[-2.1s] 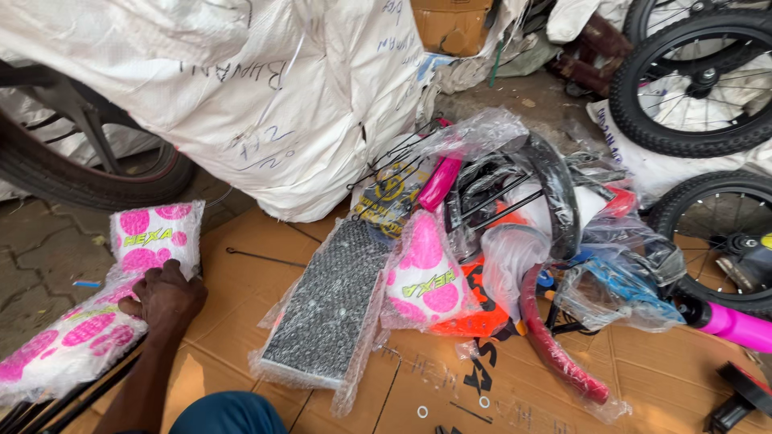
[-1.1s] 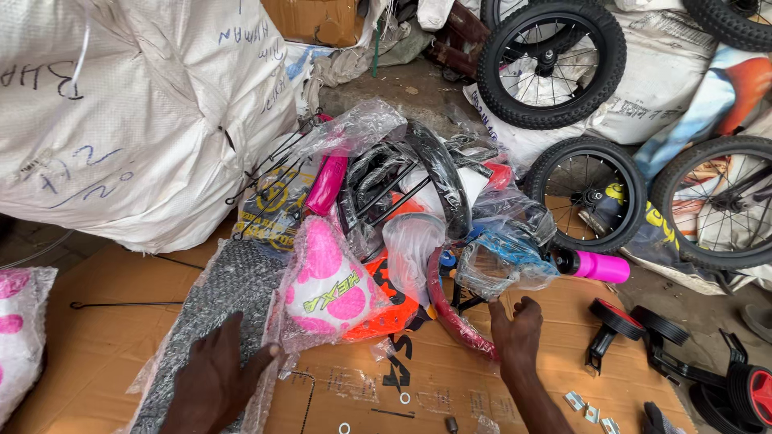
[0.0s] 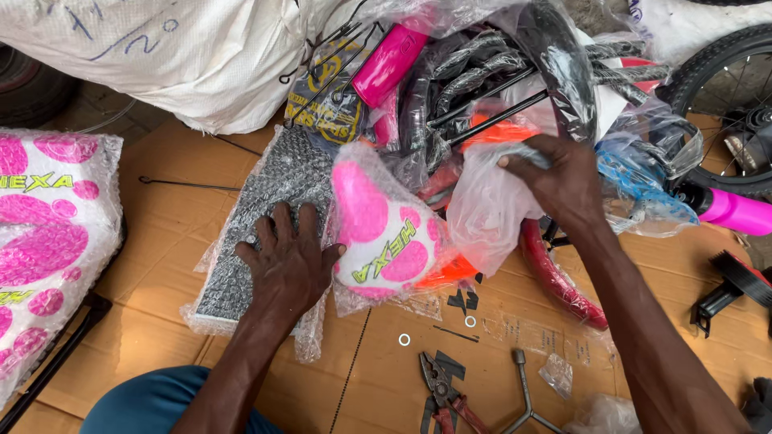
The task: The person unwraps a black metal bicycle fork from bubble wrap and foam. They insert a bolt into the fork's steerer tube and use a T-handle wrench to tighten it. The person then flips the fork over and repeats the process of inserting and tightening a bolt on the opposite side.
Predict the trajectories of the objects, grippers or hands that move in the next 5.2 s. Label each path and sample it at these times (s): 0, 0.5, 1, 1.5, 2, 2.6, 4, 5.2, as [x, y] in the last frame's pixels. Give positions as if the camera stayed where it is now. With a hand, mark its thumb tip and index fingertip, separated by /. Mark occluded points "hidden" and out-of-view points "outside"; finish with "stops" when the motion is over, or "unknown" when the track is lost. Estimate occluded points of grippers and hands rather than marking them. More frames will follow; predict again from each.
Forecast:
black bubble-wrapped seat pad: [271, 211] [271, 211] [271, 211] [271, 211] [271, 211] [279, 241] [425, 289] [402, 266]
translucent plastic bag: [492, 205] [422, 349] [622, 307] [611, 383] [571, 410] outside outside hidden
left hand: [338, 250]/[308, 219] [340, 252]/[313, 227] [342, 238]/[325, 223] [337, 248]/[324, 224] [346, 257]/[284, 207] [298, 232]/[230, 238] [353, 237]/[380, 222] [345, 146]/[346, 160]
right hand: [507, 157]/[519, 145] [474, 321]/[479, 278] [715, 364]/[717, 329] [676, 392]/[649, 363] [602, 422]/[588, 405] [460, 347]/[484, 290] [489, 389]/[476, 332] [442, 217]/[549, 107]

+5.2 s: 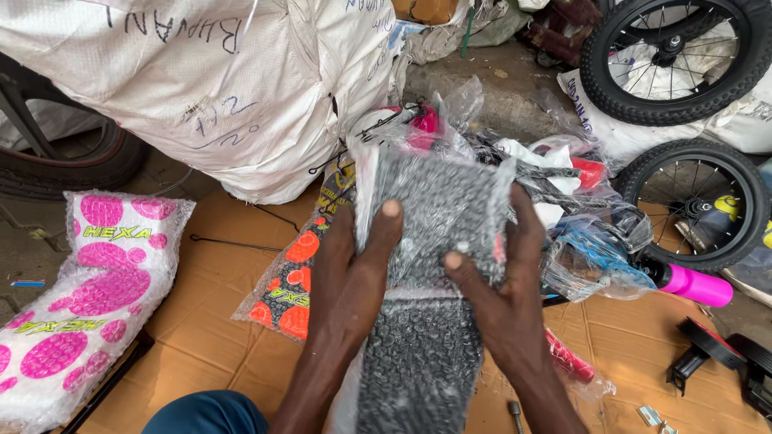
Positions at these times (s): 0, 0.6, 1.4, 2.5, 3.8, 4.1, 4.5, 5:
black bubble-wrapped seat pad: [422, 289] [413, 320] [418, 319] [418, 323] [427, 327] [421, 329] [427, 328] [420, 329]
small silver nut: hidden [445, 290] [472, 279] hidden hidden hidden hidden hidden
small silver nut: hidden hidden [415, 277] [415, 278] [426, 280] [422, 283] [423, 287] [431, 287]
left hand: [393, 208]/[383, 217] [402, 269]/[371, 254] [428, 285]/[392, 241] [428, 291]/[388, 254] [408, 275]/[407, 271] [406, 274]/[405, 260] [407, 281]/[409, 277] [409, 282]/[418, 280]
right hand: [449, 256]/[516, 189] [452, 302]/[457, 285] [470, 280]/[474, 270] [460, 289]/[454, 265] [437, 281]/[435, 274] [441, 304]/[438, 297] [428, 295]/[440, 286] [443, 303]/[434, 272]

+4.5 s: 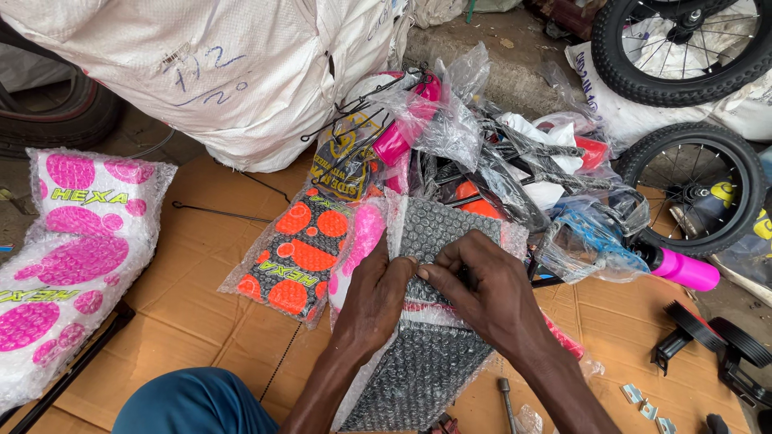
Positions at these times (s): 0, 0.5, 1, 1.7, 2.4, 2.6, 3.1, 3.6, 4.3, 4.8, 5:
black bubble-wrapped seat pad: [432, 313] [427, 314] [426, 315] [405, 292] [356, 238] [442, 287] [473, 276] [478, 282] [502, 279] [478, 270] [474, 257]
black metal bicycle carrier frame: hidden hidden hidden [479, 314] [604, 362] [586, 330] [502, 316] [501, 316] [527, 321] [482, 328] [476, 325]
left hand: [405, 261]/[407, 256] [408, 262]/[417, 259] [406, 261]/[413, 262] [363, 220]/[369, 214] [280, 179]/[303, 166] [399, 194]/[401, 180] [422, 202]/[388, 197] [416, 192]/[410, 195] [511, 290]/[476, 196] [491, 263]/[454, 182] [480, 276]/[446, 194]
right hand: [428, 276]/[441, 267] [443, 285]/[435, 252] [440, 284]/[437, 253] [535, 269]/[524, 274] [730, 298]/[698, 315] [650, 224]/[611, 243] [537, 196]/[521, 213] [535, 197]/[530, 160] [587, 191]/[566, 183] [563, 223]/[518, 222] [556, 238]/[511, 233]

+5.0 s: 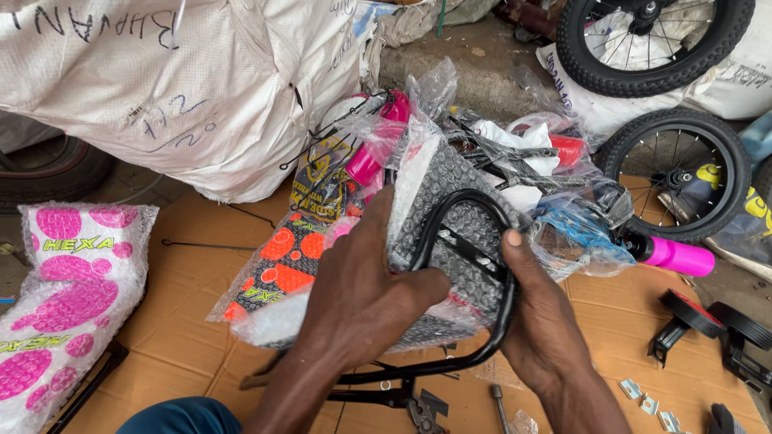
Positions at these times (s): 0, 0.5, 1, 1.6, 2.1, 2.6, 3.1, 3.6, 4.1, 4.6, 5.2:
black bubble-wrapped seat pad: [434, 265] [404, 311] [406, 319] [407, 321] [404, 320] [400, 321] [397, 323] [396, 322] [393, 323] [395, 322] [398, 330]
black metal bicycle carrier frame: [434, 332] [387, 371] [389, 371] [391, 377] [387, 376] [387, 377] [384, 378] [384, 381] [382, 384] [384, 382] [384, 390]
small silver nut: hidden hidden hidden [465, 321] [461, 325] [458, 335] [456, 332] [454, 329] [453, 329] [461, 331] hidden
left hand: [432, 284]/[401, 209] [428, 335]/[386, 258] [426, 338]/[387, 259] [436, 341]/[395, 257] [429, 345]/[389, 260] [428, 343]/[386, 258] [427, 345]/[388, 257] [422, 353]/[386, 263] [421, 348]/[388, 270] [426, 350]/[387, 260] [435, 364]/[396, 265]
right hand: [512, 238]/[475, 238] [480, 305]/[449, 312] [508, 326]/[503, 330] [465, 334]/[462, 315] [461, 340]/[460, 316] [457, 348]/[467, 331] [456, 347]/[464, 333] [457, 337]/[463, 329] [461, 335]/[463, 326] [526, 340]/[525, 324] [452, 327]/[454, 307]

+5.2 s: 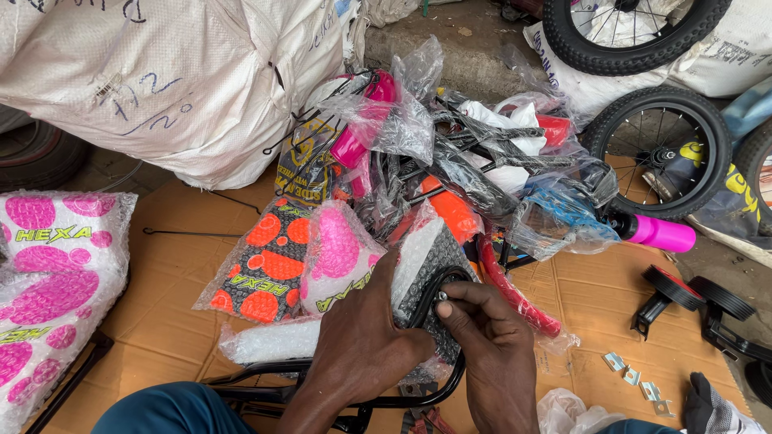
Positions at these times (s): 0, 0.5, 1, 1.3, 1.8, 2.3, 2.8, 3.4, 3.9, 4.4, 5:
black bubble-wrapped seat pad: [388, 313] [388, 315] [387, 314] [388, 313] [389, 318] [383, 292] [354, 260] [360, 273] [389, 320] [350, 330] [353, 337]
black metal bicycle carrier frame: [374, 374] [374, 375] [373, 375] [373, 373] [371, 382] [376, 359] [346, 316] [359, 330] [358, 374] [332, 365] [334, 362]
small silver nut: hidden hidden hidden hidden hidden hidden [394, 265] [409, 285] [452, 318] hidden hidden
small silver nut: [442, 295] hidden hidden hidden hidden hidden [341, 241] [363, 260] hidden hidden hidden
left hand: [426, 347]/[386, 247] [421, 350]/[383, 253] [421, 348]/[382, 252] [423, 346]/[389, 250] [422, 357]/[384, 266] [395, 326]/[357, 231] [331, 262]/[303, 183] [352, 269]/[316, 204] [423, 339]/[380, 262] [424, 346]/[397, 282] [433, 351]/[409, 288]
right hand: [444, 309]/[445, 289] [438, 311]/[442, 303] [438, 320]/[448, 313] [440, 318]/[443, 308] [441, 318]/[447, 305] [461, 309]/[473, 285] [394, 334]/[431, 269] [405, 345]/[440, 290] [454, 332]/[456, 318] [445, 350]/[447, 336] [504, 429]/[488, 397]

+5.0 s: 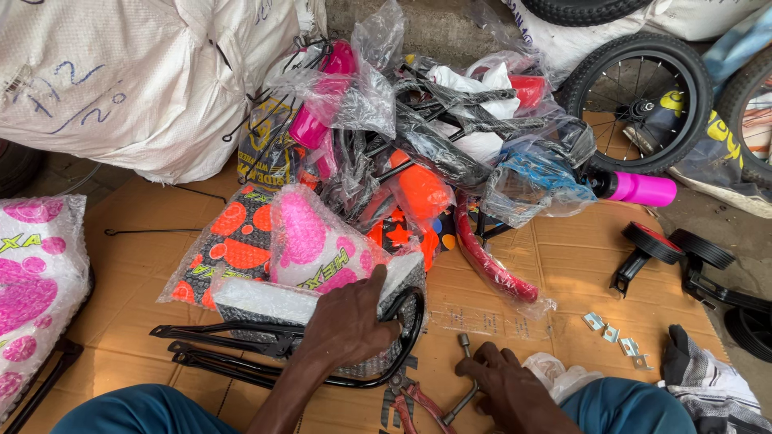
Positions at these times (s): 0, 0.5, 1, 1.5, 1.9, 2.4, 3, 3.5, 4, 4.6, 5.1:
black metal bicycle carrier frame: [296, 346] [300, 344] [293, 345] [293, 346] [287, 349] [284, 351] [284, 346] [284, 346] [281, 353] [286, 351] [278, 353]
Y-shaped socket wrench: [475, 383] [473, 330] [453, 328] [454, 321] [453, 328] [450, 328] [449, 330] [447, 325] [451, 334] stops
left hand: [396, 327]/[372, 266] [396, 322]/[380, 259] [397, 324]/[412, 262] [387, 329]/[412, 302] [404, 326]/[409, 306] [401, 326]/[408, 308] [402, 322]/[408, 306] [404, 320]/[409, 303] [404, 325]/[408, 309] stops
right hand: [479, 396]/[462, 367] [465, 337]/[456, 323] [452, 333]/[446, 321] [452, 330]/[473, 306] [470, 323]/[488, 315] [457, 331]/[478, 315] [452, 334]/[469, 324] [454, 333]/[480, 311] [461, 339]/[477, 319] [463, 326]/[456, 337] [453, 327]/[453, 342]

